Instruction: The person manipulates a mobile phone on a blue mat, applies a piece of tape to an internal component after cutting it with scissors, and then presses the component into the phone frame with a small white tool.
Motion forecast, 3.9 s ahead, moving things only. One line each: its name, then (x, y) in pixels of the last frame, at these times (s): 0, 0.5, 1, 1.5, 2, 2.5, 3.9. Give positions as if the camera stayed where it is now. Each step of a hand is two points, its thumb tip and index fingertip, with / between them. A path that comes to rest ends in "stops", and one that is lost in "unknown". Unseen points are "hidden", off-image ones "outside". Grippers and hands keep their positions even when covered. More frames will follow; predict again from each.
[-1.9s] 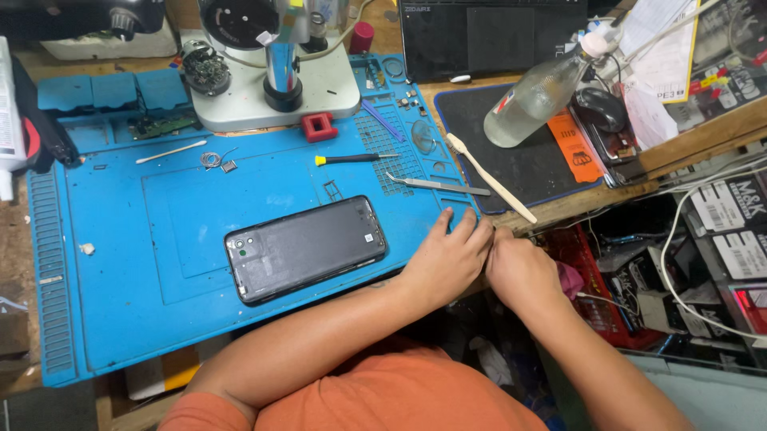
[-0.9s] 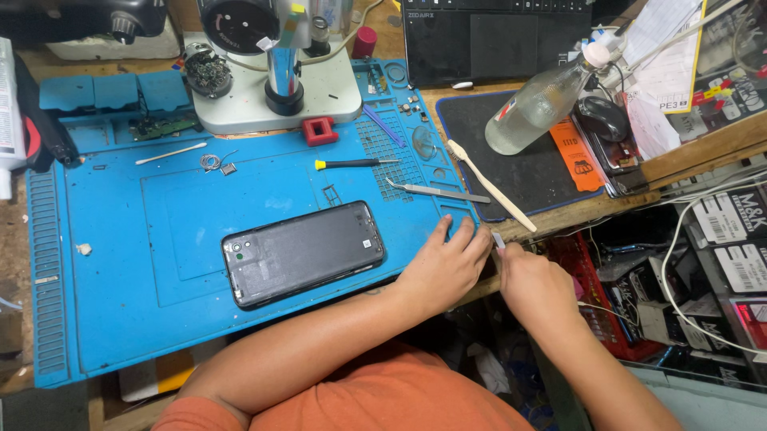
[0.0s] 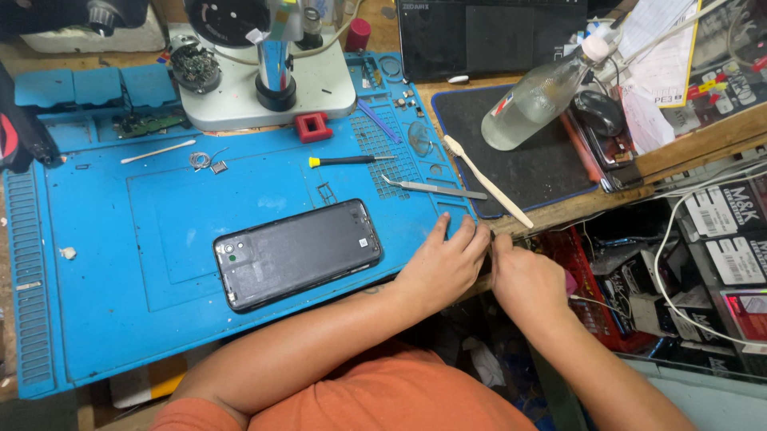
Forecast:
slim metal craft knife: hidden hidden hidden (500, 233) (517, 225) (530, 168) (532, 179)
left hand: (469, 268)/(473, 238) (468, 266)/(472, 237) (466, 264)/(470, 236) (468, 262)/(477, 230) (465, 265)/(483, 224) (467, 263)/(477, 220) (253, 267)/(267, 226)
right hand: (501, 252)/(508, 252) (497, 251)/(504, 248) (495, 250)/(504, 255) (502, 239)/(507, 248) (519, 227)/(513, 235) (538, 169)/(538, 167) (495, 230)/(495, 223)

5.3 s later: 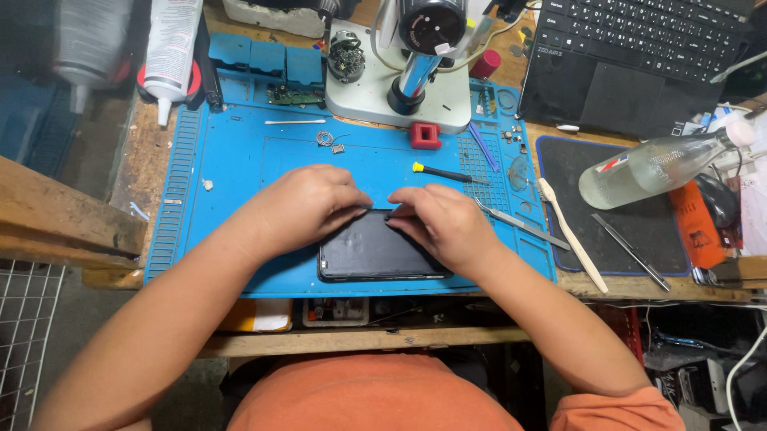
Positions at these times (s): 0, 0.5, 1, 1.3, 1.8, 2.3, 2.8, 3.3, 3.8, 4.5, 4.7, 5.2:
left hand: (360, 216)/(366, 206) (367, 216)/(370, 206) (370, 213)/(369, 206) (372, 218)/(371, 210) (371, 221)/(374, 213) (373, 220)/(375, 213) (373, 221)/(374, 213) (374, 221)/(371, 212) (370, 225)/(373, 216) stops
right hand: (392, 225)/(393, 200) (386, 217)/(372, 172) (380, 217)/(356, 170) (381, 219)/(358, 167) (391, 224)/(384, 182) (393, 225)/(389, 215) (391, 228)/(389, 215) (390, 224)/(385, 210) (392, 224)/(390, 213) stops

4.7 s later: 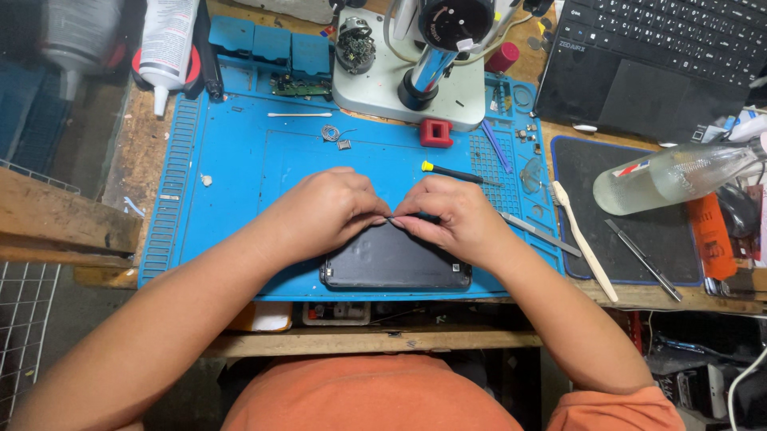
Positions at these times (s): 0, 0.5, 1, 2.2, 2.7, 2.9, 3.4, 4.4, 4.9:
left hand: (380, 225)/(384, 216) (383, 224)/(381, 216) (381, 225)/(382, 217) (380, 227)/(381, 219) (371, 233)/(376, 213) (367, 226)/(372, 211) (367, 228)/(371, 214) (353, 231)/(362, 202) (353, 229)/(358, 213)
right hand: (400, 225)/(400, 216) (400, 225)/(401, 215) (400, 226)/(401, 216) (404, 229)/(402, 219) (402, 229)/(400, 220) (402, 229)/(402, 220) (402, 229)/(400, 220) (378, 235)/(379, 224) (380, 234)/(380, 224)

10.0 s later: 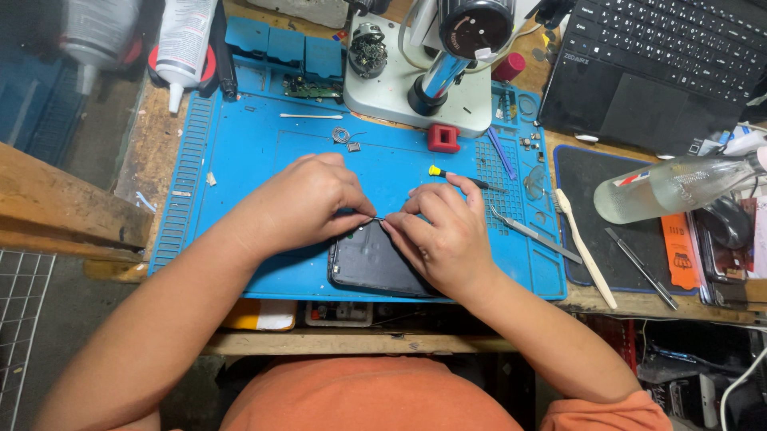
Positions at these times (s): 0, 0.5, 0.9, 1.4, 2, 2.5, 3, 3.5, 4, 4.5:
black smartphone: (395, 259) (396, 258) (395, 257) (401, 254) (399, 254) (399, 254) (403, 250) (411, 267) stops
wooden drawer: (382, 327) (382, 327) (382, 327) (382, 327) (382, 327) (382, 327) (382, 327) (384, 333) (387, 358) (373, 381)
left hand: (361, 224)/(367, 215) (364, 227)/(363, 216) (365, 226)/(363, 217) (366, 225)/(367, 217) (364, 222)/(359, 215) (363, 222)/(360, 215) (364, 222)/(363, 210) (380, 229)/(379, 204) (356, 305)/(358, 298) (369, 318)/(368, 313)
right hand: (388, 227)/(396, 224) (387, 227)/(392, 223) (388, 227)/(393, 223) (422, 219)/(420, 210) (397, 229)/(397, 218) (398, 225)/(399, 219) (460, 230)/(465, 221) (405, 380)/(397, 330) (400, 378)/(399, 361) (445, 374)/(433, 361)

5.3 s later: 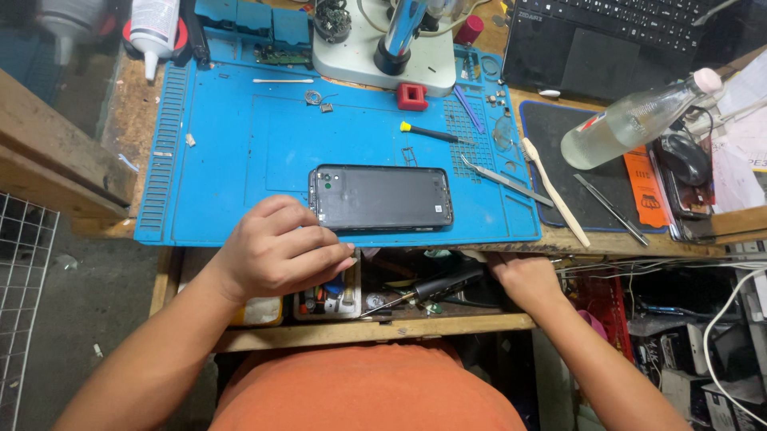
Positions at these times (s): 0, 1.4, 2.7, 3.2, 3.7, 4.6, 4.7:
cream masking tape roll: (477, 255) (433, 290) (371, 288) (385, 312) (378, 303) (353, 295) (357, 328)
thin clear tape roll: hidden (436, 272) hidden (394, 287) (486, 305) hidden hidden
left hand: (347, 253)/(342, 250) (404, 323)/(415, 264) (338, 284)/(350, 252) (355, 286)/(371, 250) (345, 289)/(347, 265) (325, 292)/(310, 271) (310, 374)/(317, 317)
right hand: (501, 271)/(505, 274) (455, 311)/(462, 277) (411, 327)/(412, 267) (442, 343)/(434, 307) (515, 292)/(512, 280) (407, 308)/(419, 264) (411, 313)/(411, 287)

